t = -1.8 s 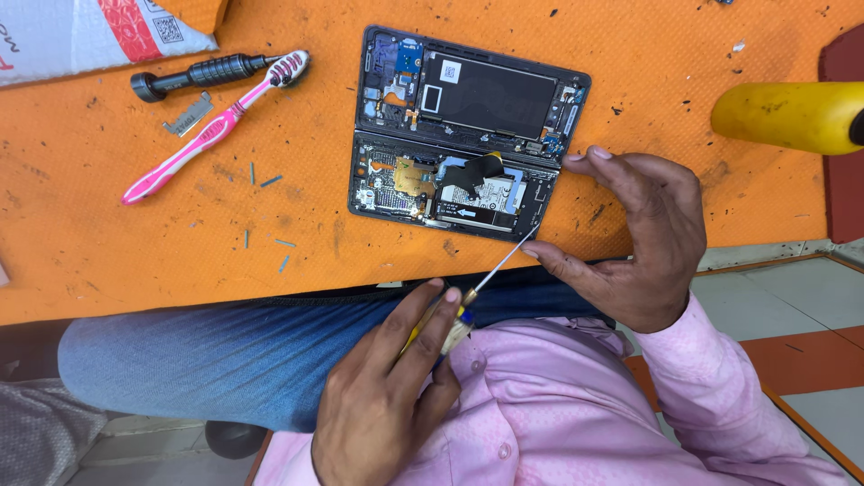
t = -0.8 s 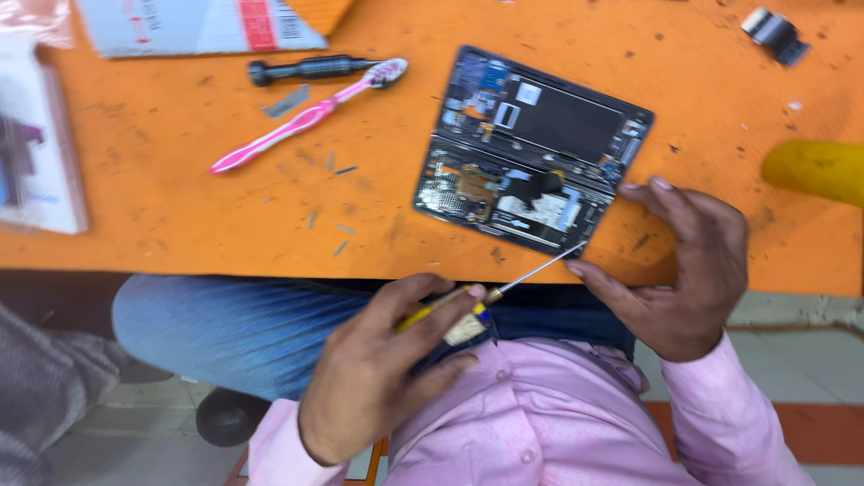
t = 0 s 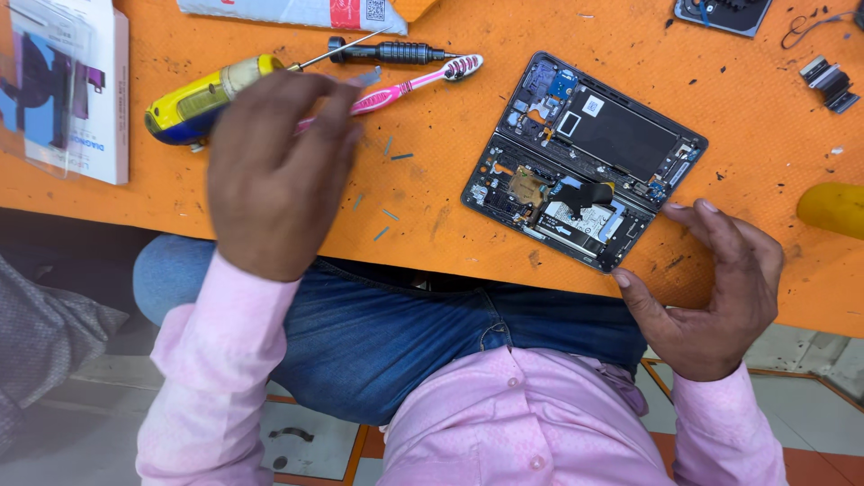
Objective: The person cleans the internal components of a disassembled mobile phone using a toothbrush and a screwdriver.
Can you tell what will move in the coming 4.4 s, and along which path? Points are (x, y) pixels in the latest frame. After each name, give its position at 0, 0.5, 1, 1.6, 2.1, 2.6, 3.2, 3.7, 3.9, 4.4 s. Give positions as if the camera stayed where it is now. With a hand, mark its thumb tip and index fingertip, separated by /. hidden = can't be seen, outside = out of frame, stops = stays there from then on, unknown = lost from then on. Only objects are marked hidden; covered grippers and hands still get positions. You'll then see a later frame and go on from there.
pink and white toothbrush: (381, 97) (444, 187) (550, 290) (545, 306) (538, 318) (457, 312) (461, 314) (447, 304) (399, 275) (424, 294)
left hand: (348, 138)/(343, 102) (436, 203)/(449, 178) (547, 326)/(594, 268) (541, 343)/(581, 285) (537, 348)/(578, 297) (468, 325)/(489, 292) (472, 326)/(482, 295) (449, 307)/(463, 281) (417, 288)/(419, 269) (419, 302)/(432, 269)
right hand: (618, 264)/(702, 202) (608, 277)/(712, 206) (604, 278)/(679, 206) (605, 303)/(701, 205) (712, 335)/(722, 224) (644, 322)/(671, 241) (634, 319)/(664, 239) (596, 322)/(619, 261) (596, 321)/(619, 263) (599, 331)/(623, 271)

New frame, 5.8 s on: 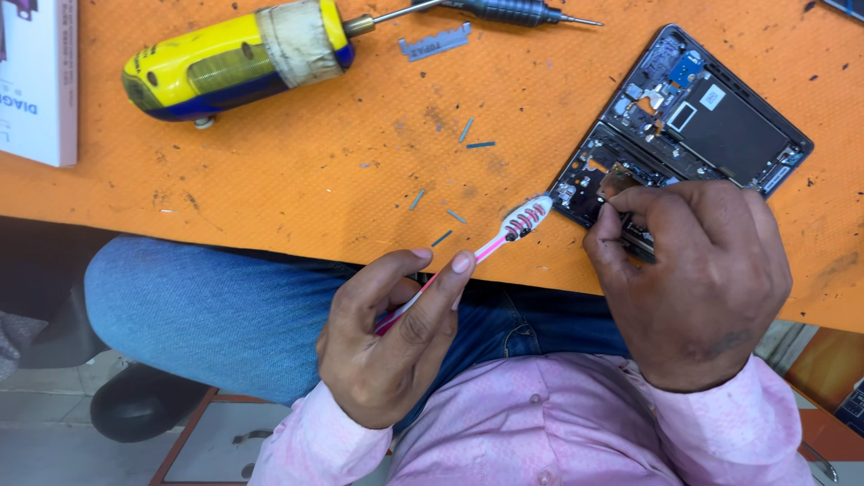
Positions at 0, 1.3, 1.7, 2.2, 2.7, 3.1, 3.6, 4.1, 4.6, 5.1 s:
pink and white toothbrush: (421, 293) (533, 303) (621, 305) (670, 267) (503, 281) (497, 232) (498, 215) (501, 217) (488, 239) (498, 294)
disassembled foldable phone: (678, 151) (685, 170) (685, 170) (685, 170) (685, 170) (676, 169) (681, 166) (674, 169) (679, 163) (669, 163)
left hand: (442, 296)/(458, 264) (542, 324)/(577, 288) (604, 340)/(650, 292) (641, 317)/(685, 265) (494, 310)/(520, 281) (488, 256)/(528, 200) (488, 243)/(533, 184) (487, 247)/(540, 196) (484, 268)/(523, 216) (487, 340)/(538, 249)
right hand: (612, 212)/(629, 209) (656, 292)/(724, 249) (716, 296)/(852, 257) (742, 288)/(854, 260) (678, 290)/(707, 259) (644, 273)/(675, 256) (646, 272)/(680, 259) (646, 270)/(676, 260) stops

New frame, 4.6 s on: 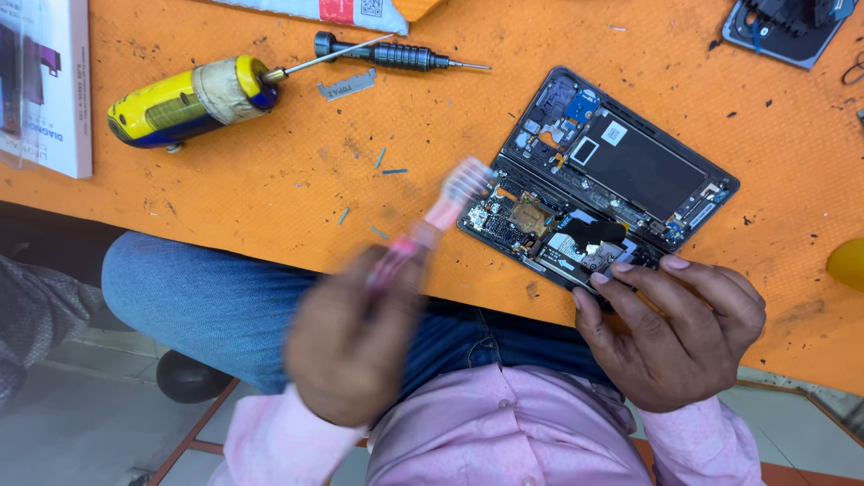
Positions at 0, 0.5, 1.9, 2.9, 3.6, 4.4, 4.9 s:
pink and white toothbrush: (398, 258) (390, 307) (475, 158) (489, 156) (506, 123) (436, 227) (479, 166)
left hand: (400, 284)/(425, 238) (383, 349)/(425, 268) (458, 202)/(507, 129) (467, 209)/(508, 140) (477, 179)/(519, 105) (411, 277)/(449, 207) (453, 223)/(495, 147)
right hand: (581, 291)/(603, 285) (582, 293)/(602, 281) (594, 282)/(644, 234) stops

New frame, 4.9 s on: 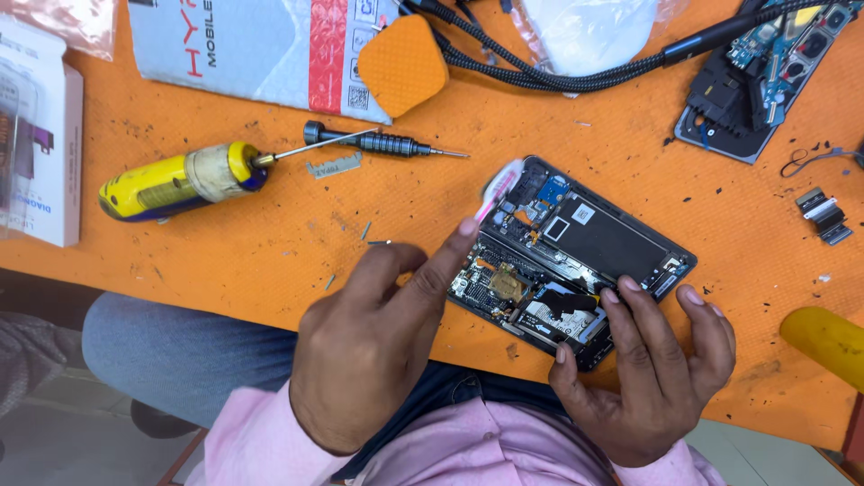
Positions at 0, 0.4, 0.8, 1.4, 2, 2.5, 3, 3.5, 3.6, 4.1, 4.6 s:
pink and white toothbrush: (459, 240) (493, 206) (565, 246) (525, 206) (505, 187) (633, 264) (603, 138) (432, 251) (433, 317) (394, 375) (423, 324)
disassembled foldable phone: (567, 265) (572, 263) (574, 260) (576, 254) (581, 251) (584, 246) (578, 263) (533, 286) (542, 307) (533, 300) (532, 299)
left hand: (437, 288)/(473, 226) (486, 250)/(509, 187) (528, 293)/(579, 225) (510, 280)/(554, 213) (497, 260)/(535, 196) (560, 300)/(632, 253) (587, 161)/(602, 120) (432, 270)/(439, 241) (419, 325)/(430, 283) (396, 392)/(428, 342) (417, 352)/(455, 293)
right hand: (572, 340)/(611, 297) (570, 337)/(611, 293) (570, 333)/(610, 291) (566, 329)/(609, 286) (565, 329)/(607, 286) (562, 328)/(606, 287) (539, 350)/(607, 296) (596, 337)/(666, 305) (634, 328)/(682, 298) (520, 341)/(514, 279) (521, 342)/(510, 282)

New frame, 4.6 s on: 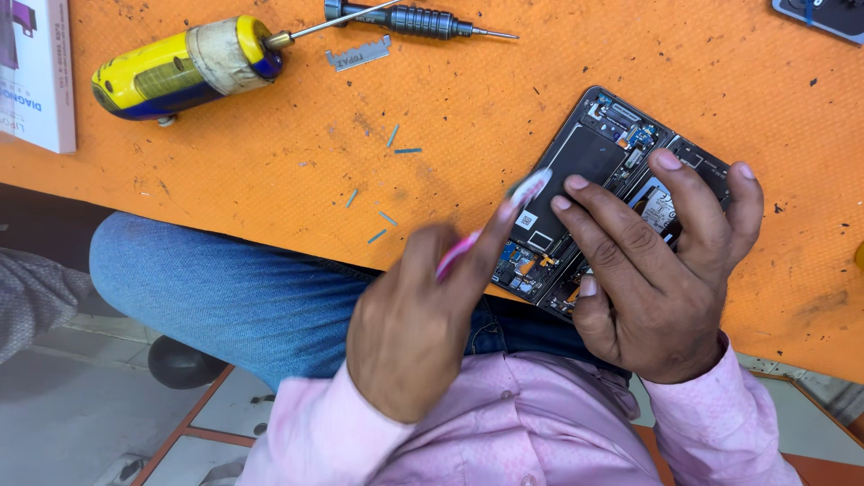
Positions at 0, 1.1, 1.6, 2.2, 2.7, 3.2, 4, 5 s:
pink and white toothbrush: (462, 250) (477, 245) (518, 150) (497, 187) (487, 222) (505, 185) (437, 229) (440, 221)
disassembled foldable phone: (612, 212) (613, 214) (626, 208) (622, 201) (622, 196) (617, 198) (594, 221) (591, 217)
left hand: (453, 283)/(502, 213) (474, 277)/(509, 201) (501, 202)/(542, 119) (491, 222)/(538, 137) (488, 264)/(525, 172) (490, 242)/(531, 157) (443, 248)/(447, 191) (442, 240)/(446, 184)
right hand: (582, 269)/(565, 203) (570, 269)/(571, 210) (589, 270)/(574, 208) (594, 271)/(574, 209) (594, 263)/(576, 201) (588, 263)/(574, 202) (573, 147)/(584, 128) (560, 149)/(567, 130)

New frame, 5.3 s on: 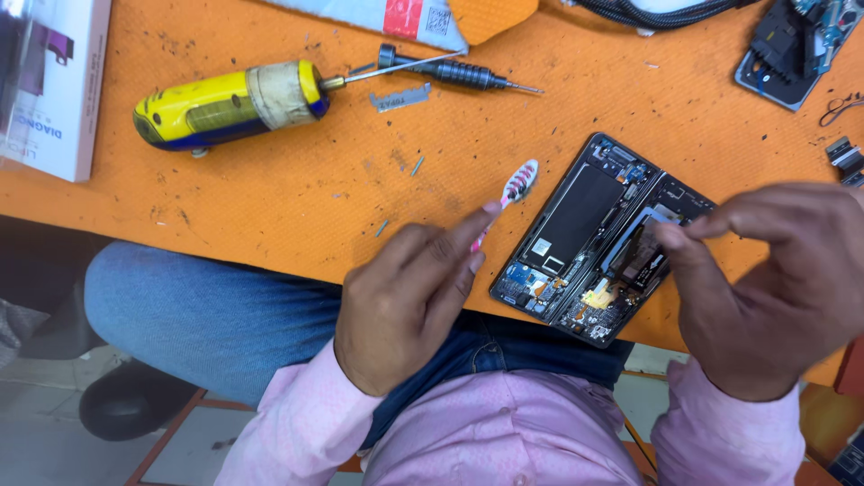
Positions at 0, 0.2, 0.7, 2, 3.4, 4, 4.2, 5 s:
pink and white toothbrush: (475, 244) (512, 260) (497, 273) (486, 288) (534, 333) (531, 344) (551, 327) (573, 289)
left hand: (475, 265)/(487, 209) (495, 294)/(534, 237) (496, 303)/(539, 236) (474, 320)/(503, 272) (534, 382)/(558, 311) (525, 376)/(562, 315) (537, 364)/(575, 305) (570, 322)/(609, 256)
right hand: (667, 237)/(699, 243) (646, 245)/(671, 244) (567, 268)/(577, 231) (596, 287)/(586, 234) (667, 320)/(646, 286) (615, 321)/(601, 269) (637, 316)/(635, 256) (631, 292)/(654, 261)

